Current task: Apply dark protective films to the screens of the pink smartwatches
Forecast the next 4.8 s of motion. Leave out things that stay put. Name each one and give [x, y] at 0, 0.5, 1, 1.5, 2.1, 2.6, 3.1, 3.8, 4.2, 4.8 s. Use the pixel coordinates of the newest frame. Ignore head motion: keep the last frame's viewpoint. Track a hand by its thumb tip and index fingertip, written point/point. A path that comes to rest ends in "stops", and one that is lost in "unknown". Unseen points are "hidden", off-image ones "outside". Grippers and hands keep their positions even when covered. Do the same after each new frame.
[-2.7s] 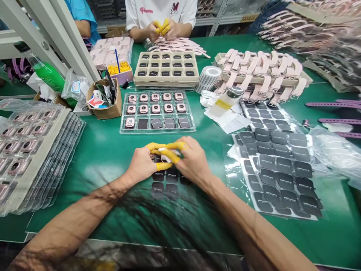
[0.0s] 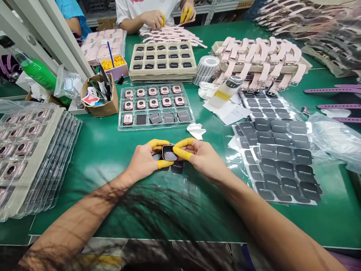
pink smartwatch body: [169, 154] [169, 154] [169, 153] [169, 156] [141, 120] [140, 119] stops
pink smartwatch body: [127, 119] [127, 119] [127, 119] [127, 119] [127, 119] [124, 111] [164, 151] [166, 153] [165, 153] [166, 149]
dark protective film: [170, 154] [170, 154] [169, 153] [169, 156] [141, 120] [140, 119] stops
left hand: [175, 165]/[170, 146] [174, 165]/[171, 146] [175, 165]/[170, 146] [168, 149]/[168, 151] [168, 155]/[173, 154] [164, 156]/[171, 153] [170, 160]/[166, 141] stops
right hand: [171, 153]/[175, 149] [171, 152]/[173, 150] [171, 149]/[177, 139] [167, 152]/[169, 146] [134, 116]/[137, 112] [125, 114]/[125, 114] unknown

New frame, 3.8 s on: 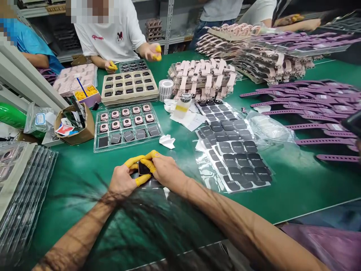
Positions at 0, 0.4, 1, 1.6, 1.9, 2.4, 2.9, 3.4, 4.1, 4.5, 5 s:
pink smartwatch body: [144, 169] [143, 169] [142, 165] [144, 169] [143, 170] [145, 171] [144, 170] [139, 164] [135, 162] [132, 160] [133, 161]
small white wiping cloth: [167, 142] [167, 142] [166, 140] [148, 166] [141, 171] [146, 171] [147, 172] [164, 141] stops
dark protective film: hidden hidden [159, 165] [159, 165] [159, 165] [159, 165] [159, 165] [159, 165] [159, 165] [159, 165] [159, 156]
left hand: [150, 177]/[146, 159] [150, 175]/[146, 160] [150, 175]/[145, 157] [151, 178]/[147, 160] [151, 178]/[148, 161] [151, 178]/[147, 161] [152, 178]/[147, 161] [148, 172]/[140, 155] [145, 169]/[135, 153] [141, 169]/[132, 151] [144, 169]/[132, 152]
right hand: [147, 163]/[146, 166] [145, 164]/[147, 168] [165, 152]/[166, 145] [148, 162]/[150, 161] [146, 168]/[145, 168] [142, 167]/[144, 168] [144, 166]/[146, 166] [159, 149]/[159, 141] [164, 138]/[169, 136] [178, 160]/[176, 161] [159, 153]/[160, 144]

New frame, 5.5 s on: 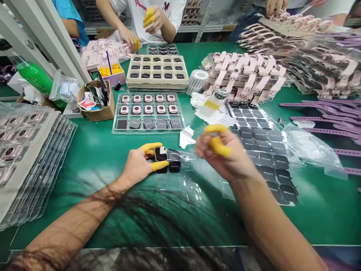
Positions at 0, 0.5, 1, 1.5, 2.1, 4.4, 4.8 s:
pink smartwatch body: [161, 154] [165, 161] [165, 161] [165, 161] [162, 160] [121, 122] [121, 122]
pink smartwatch body: [124, 110] [124, 110] [124, 110] [124, 110] [124, 110] [153, 153] hidden
dark protective film: [206, 143] [164, 160] [165, 161] [165, 161] [161, 160] hidden hidden
left hand: [169, 163]/[161, 146] [170, 170]/[167, 152] [169, 171]/[167, 152] [170, 171]/[167, 152] [161, 151]/[161, 161] unknown
right hand: [205, 142]/[203, 141] [164, 161]/[168, 156] [164, 161]/[168, 156] [163, 161]/[169, 154] [163, 165]/[163, 155] [154, 154]/[157, 150] unknown

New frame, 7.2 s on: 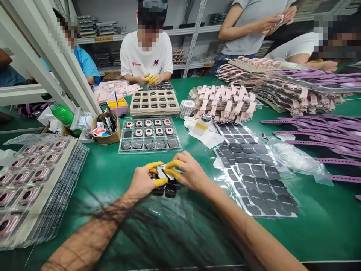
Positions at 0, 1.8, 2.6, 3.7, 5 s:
pink smartwatch body: [161, 173] [156, 164] [162, 171] [164, 174] [165, 152]
small white wiping cloth: [162, 172] [188, 143] stops
dark protective film: hidden [167, 165] [166, 170] [164, 173] [165, 152]
left hand: [167, 181]/[164, 164] [165, 171]/[156, 158] [166, 181]/[164, 164] [166, 182]/[165, 166] [157, 161]/[162, 166]
right hand: [164, 168]/[162, 169] [169, 160]/[167, 161] [165, 169]/[168, 165] [163, 172]/[166, 169] [161, 150]/[161, 146]

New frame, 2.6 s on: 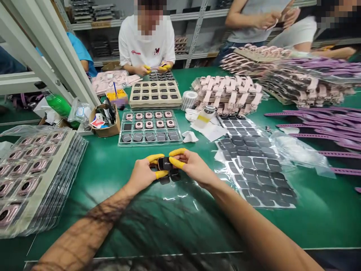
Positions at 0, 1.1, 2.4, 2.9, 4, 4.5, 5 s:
pink smartwatch body: [163, 164] [165, 167] [167, 145] [128, 125] stops
pink smartwatch body: [139, 125] [139, 125] [139, 125] [139, 127] [161, 162] stops
dark protective film: [168, 163] [165, 166] [167, 145] hidden hidden hidden hidden
left hand: [168, 174]/[165, 157] [167, 175]/[166, 159] [158, 154]/[163, 159] [165, 163]/[167, 161] [169, 171]/[164, 154] stops
right hand: [167, 162]/[169, 158] [164, 164]/[168, 162] [162, 142]/[162, 139] [137, 127]/[140, 125] [161, 159]/[160, 158] [161, 160]/[163, 160] [192, 141]/[194, 138]

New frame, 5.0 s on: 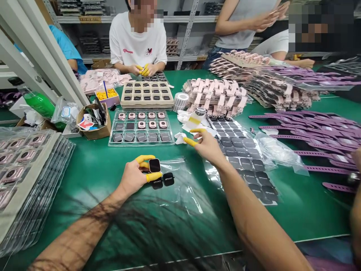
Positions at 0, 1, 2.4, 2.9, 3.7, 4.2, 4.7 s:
pink smartwatch body: [154, 166] [154, 170] [157, 169] [161, 174] [159, 170] [155, 169] [155, 169]
small white wiping cloth: [180, 139] [154, 169] [186, 146] stops
dark protective film: [169, 179] hidden hidden hidden [167, 157] [156, 168] [156, 168]
left hand: [162, 175]/[155, 160] [163, 181]/[157, 164] [160, 177]/[157, 162] [163, 181]/[163, 168] [165, 181]/[160, 162] [162, 179]/[157, 161] [161, 178]/[156, 162]
right hand: [184, 144]/[185, 141] [158, 168]/[153, 169] [166, 161]/[158, 156] [169, 163]/[160, 161] [169, 152]/[170, 153] [154, 166]/[159, 164] [154, 166]/[158, 165]

